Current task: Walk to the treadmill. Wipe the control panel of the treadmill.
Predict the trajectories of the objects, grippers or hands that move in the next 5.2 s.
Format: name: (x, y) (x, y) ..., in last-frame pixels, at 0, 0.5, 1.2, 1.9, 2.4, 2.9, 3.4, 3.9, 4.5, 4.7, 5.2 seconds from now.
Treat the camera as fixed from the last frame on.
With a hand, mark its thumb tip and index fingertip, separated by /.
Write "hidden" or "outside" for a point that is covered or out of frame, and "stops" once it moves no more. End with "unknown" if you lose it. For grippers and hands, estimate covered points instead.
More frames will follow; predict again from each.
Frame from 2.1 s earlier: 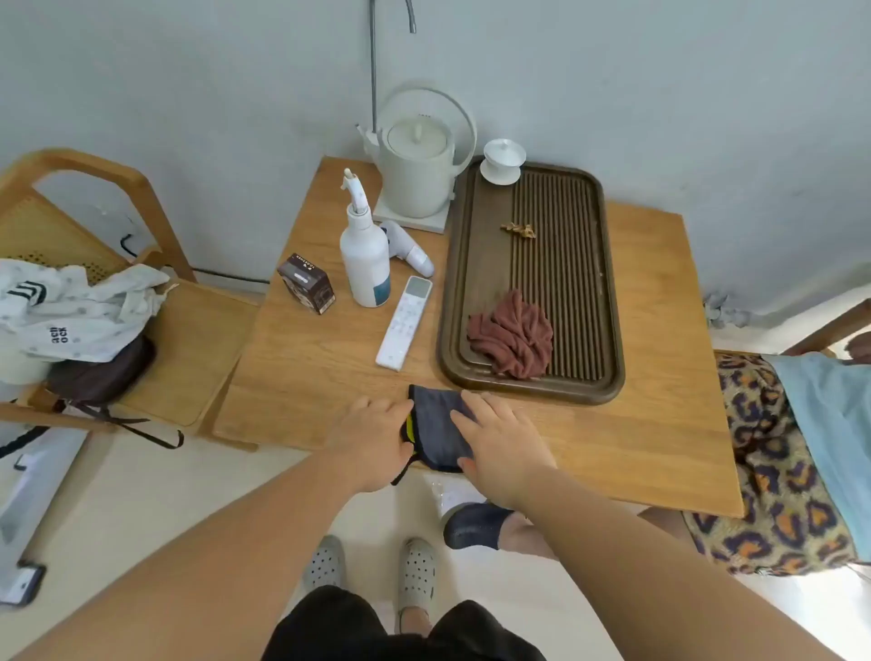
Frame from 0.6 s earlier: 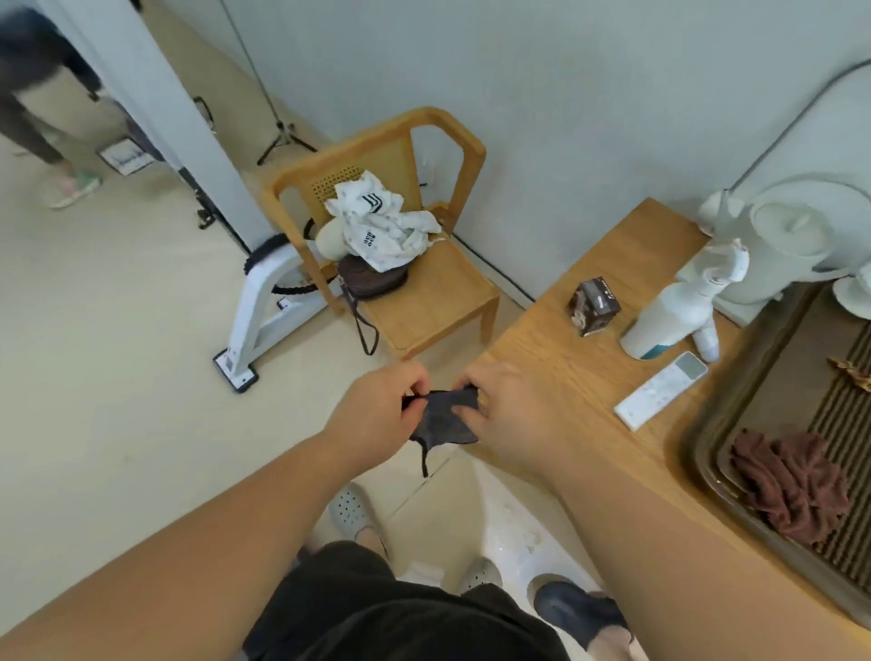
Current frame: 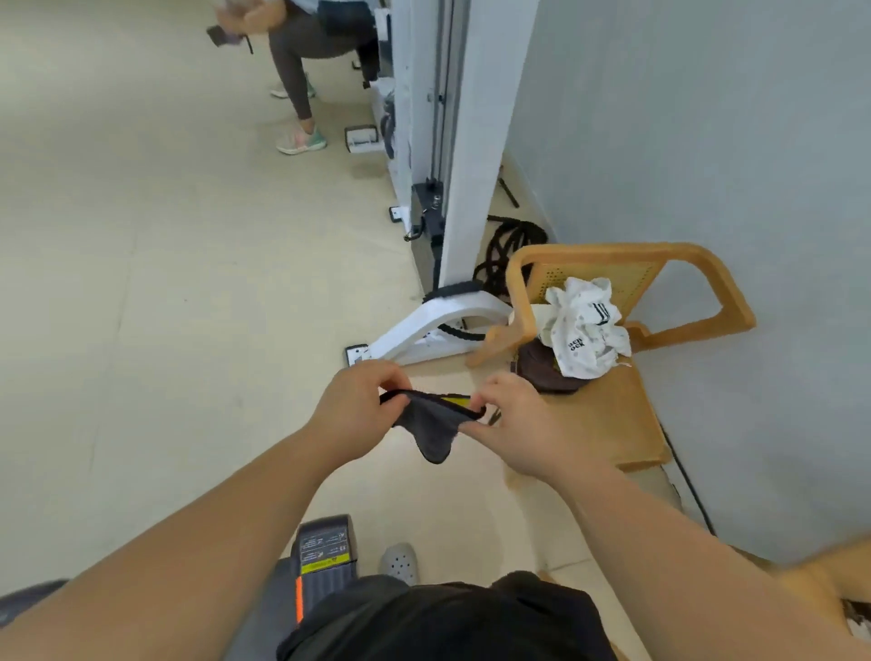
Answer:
yellow and grey rag: (435, 420) (246, 342) outside outside outside hidden hidden hidden hidden hidden hidden
left hand: (401, 397)/(409, 398) (187, 346)/(188, 343) outside outside outside unknown
right hand: (456, 430)/(468, 422) (292, 317)/(291, 310) outside outside outside unknown

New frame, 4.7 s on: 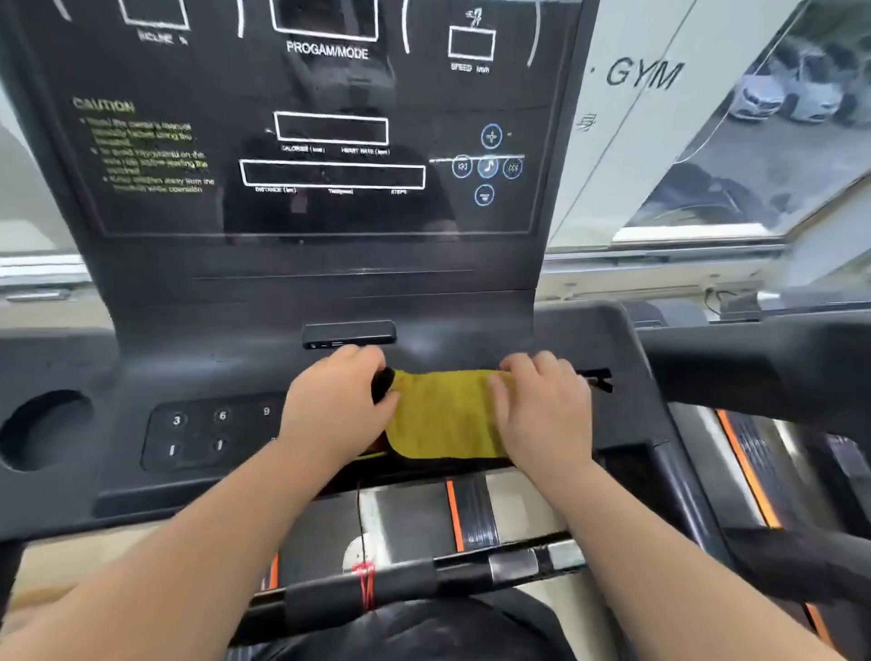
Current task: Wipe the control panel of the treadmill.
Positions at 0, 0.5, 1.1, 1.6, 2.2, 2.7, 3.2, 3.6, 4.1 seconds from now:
yellow and grey rag: (460, 413) (465, 384) (494, 408) (457, 411) (479, 397) (487, 403) (447, 405) (443, 414) (486, 408)
left hand: (395, 386)/(378, 375) (384, 393)/(362, 362) (363, 403)/(338, 379) (320, 430)/(292, 417) (300, 417)/(279, 396) (309, 420)/(283, 397) stops
right hand: (495, 379)/(512, 380) (450, 357)/(522, 336) (472, 435)/(497, 352) (421, 438)/(418, 356) (411, 368)/(468, 333) (425, 420)/(460, 363) (374, 442)/(414, 363) (354, 453)/(405, 379) (411, 414)/(465, 359)

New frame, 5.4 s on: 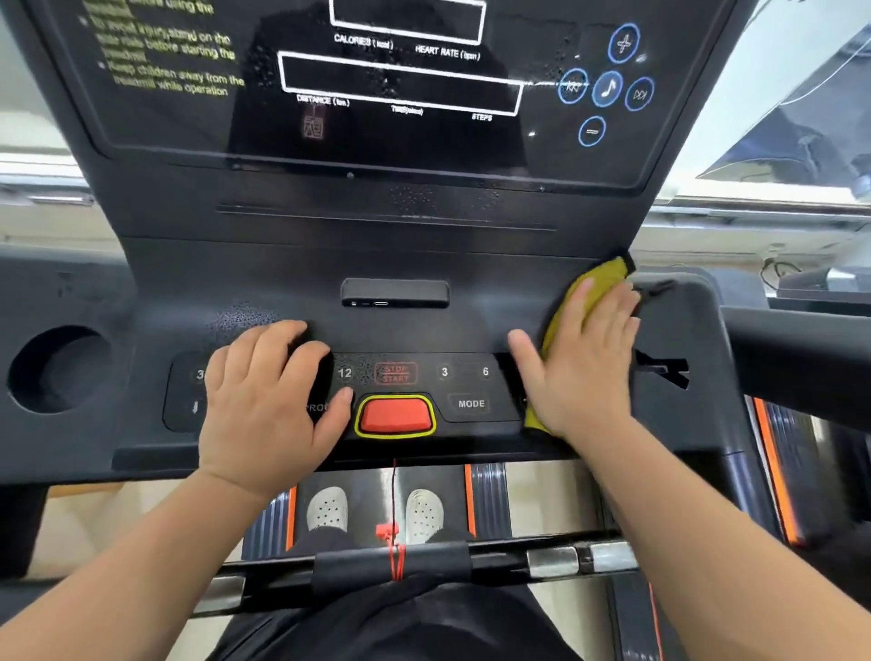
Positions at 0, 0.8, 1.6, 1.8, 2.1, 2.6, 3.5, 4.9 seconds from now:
yellow and grey rag: (582, 338) (494, 355) (537, 374) (538, 364) (530, 390) (441, 386) (332, 372) (235, 348)
left hand: (339, 383)/(311, 355) (335, 380)/(305, 353) (330, 387)/(312, 353) (329, 393)/(317, 356) (317, 387)/(313, 350) (215, 361)/(198, 328) (134, 359)/(127, 308) (48, 324)/(90, 291)
right hand: (518, 322)/(586, 291) (404, 369)/(466, 293) (465, 395)/(506, 320) (458, 342)/(538, 302) (462, 402)/(507, 335) (378, 432)/(407, 353) (215, 400)/(293, 315) (131, 387)/(174, 292)

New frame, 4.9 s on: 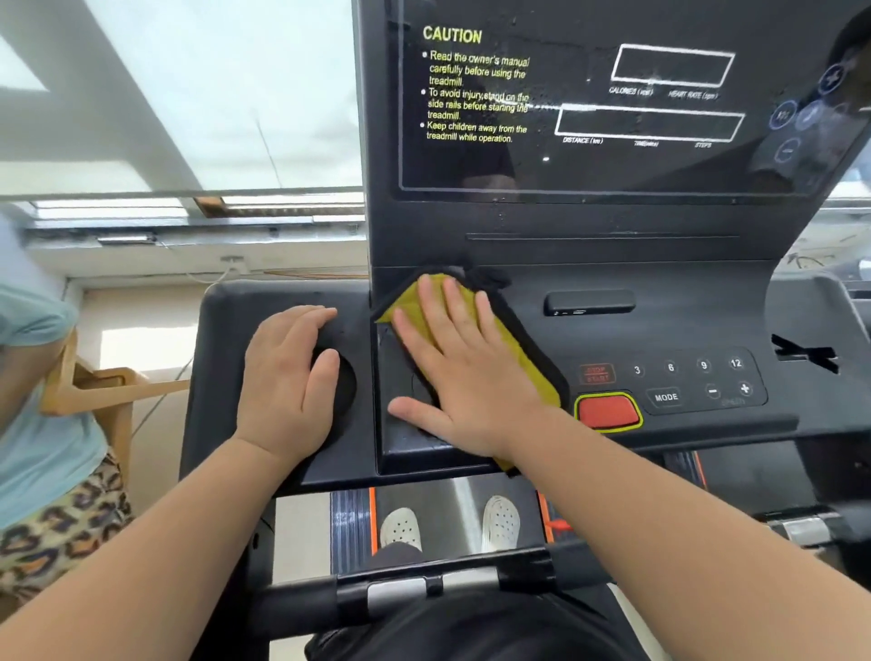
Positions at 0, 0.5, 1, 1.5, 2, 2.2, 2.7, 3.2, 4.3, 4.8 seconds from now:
yellow and grey rag: (471, 360) (529, 372) (509, 417) (461, 417) (464, 387) (469, 435) (448, 408) (459, 386) (531, 403) (552, 389)
left hand: (325, 348)/(330, 318) (317, 340)/(325, 312) (323, 344)/(328, 317) (317, 357)/(305, 328) stops
right hand: (393, 399)/(402, 314) (449, 405)/(471, 324) (458, 503)/(439, 409) (401, 521)/(386, 417) (379, 438)/(397, 348) (425, 538)/(398, 444) (379, 492)/(371, 395) (378, 461)/(384, 364) (429, 430)/(478, 355) (464, 403)/(522, 333)

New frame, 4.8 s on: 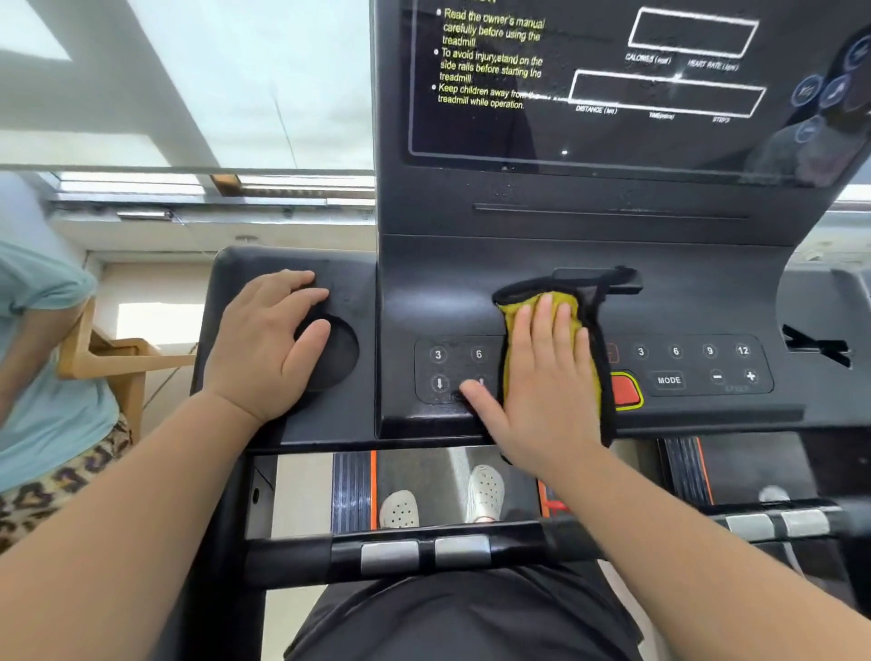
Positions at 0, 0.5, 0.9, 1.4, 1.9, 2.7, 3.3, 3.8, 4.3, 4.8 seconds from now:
yellow and grey rag: (551, 365) (448, 298) (491, 199) (539, 61) (525, 182) (559, 91) outside outside outside outside
left hand: (318, 316)/(317, 293) (311, 287)/(322, 254) (360, 223)/(365, 169) (368, 196)/(370, 124) (362, 186)/(368, 113) (384, 56)/outside (371, 24)/outside (351, 7)/outside (360, 24)/outside (359, 31)/outside
right hand: (463, 374)/(525, 310) (375, 345)/(369, 260) (420, 224)/(480, 122) (454, 94)/outside (470, 219)/(487, 118) (488, 148)/(506, 25) (392, 47)/outside outside outside outside

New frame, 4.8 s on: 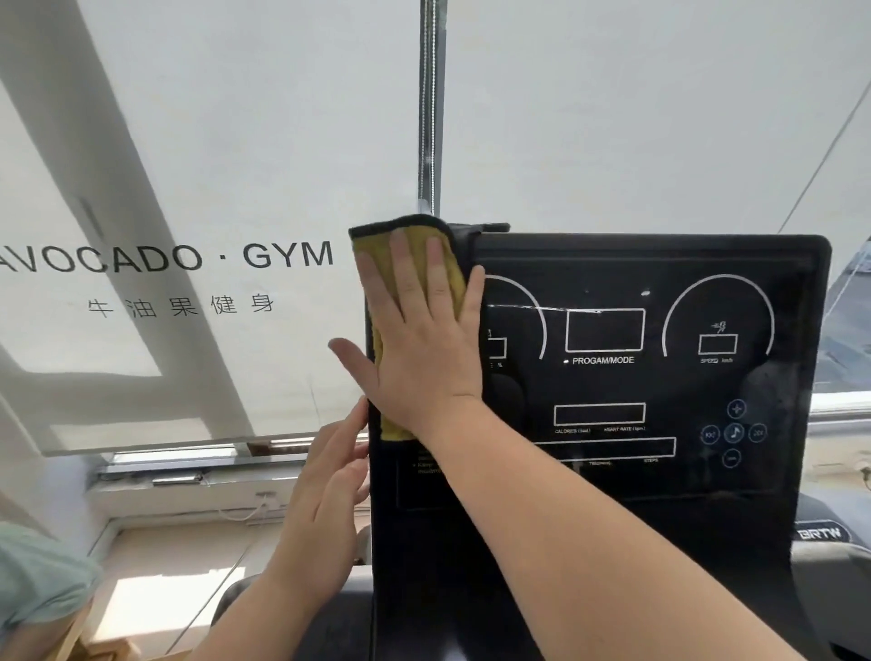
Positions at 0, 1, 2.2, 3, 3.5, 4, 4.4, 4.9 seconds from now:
yellow and grey rag: (414, 324) (479, 459) (645, 545) (652, 391) (638, 479) (623, 327) (681, 401) (540, 390)
left hand: (355, 462)/(376, 389) (387, 506)/(368, 433) (438, 626)/(416, 538) (539, 573)/(514, 492) (548, 563)/(514, 490) (553, 549)/(514, 481) (534, 555)/(511, 506) (526, 547)/(508, 507)
right hand: (339, 339)/(369, 258) (442, 496)/(435, 426) (581, 516)/(636, 472) (605, 418)/(595, 341) (590, 520)/(600, 428) (561, 327)/(611, 254) (632, 415)/(624, 351) (505, 408)/(494, 340)

